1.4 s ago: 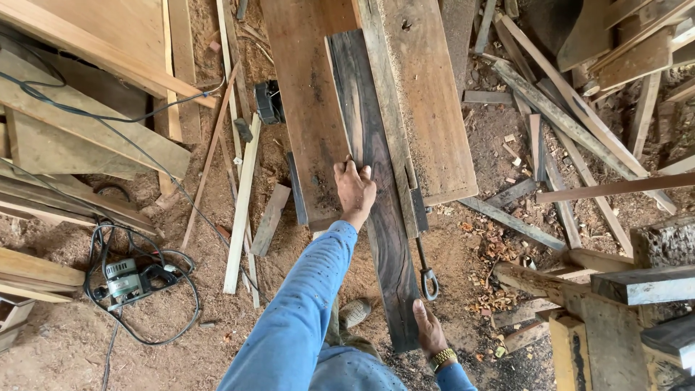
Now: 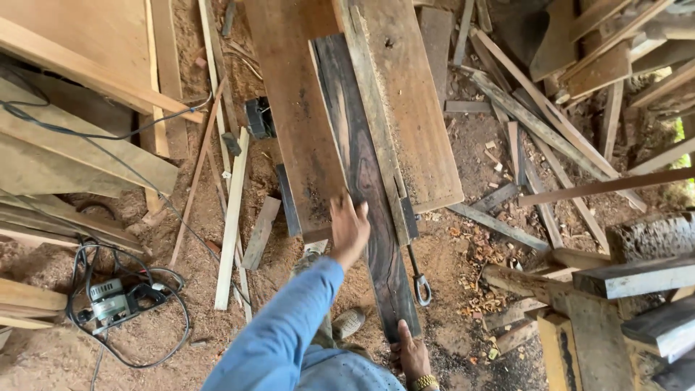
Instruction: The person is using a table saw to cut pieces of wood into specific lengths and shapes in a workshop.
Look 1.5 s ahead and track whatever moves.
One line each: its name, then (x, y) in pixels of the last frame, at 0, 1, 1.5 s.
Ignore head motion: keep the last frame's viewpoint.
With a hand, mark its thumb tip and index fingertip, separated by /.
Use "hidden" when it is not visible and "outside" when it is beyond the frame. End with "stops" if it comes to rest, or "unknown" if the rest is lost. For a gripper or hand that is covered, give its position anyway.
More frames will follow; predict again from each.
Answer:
long dark wooden plank: (368, 189) (363, 171) (361, 161)
right hand: (404, 320)/(395, 347) (401, 306)/(392, 334) (396, 299)/(386, 330)

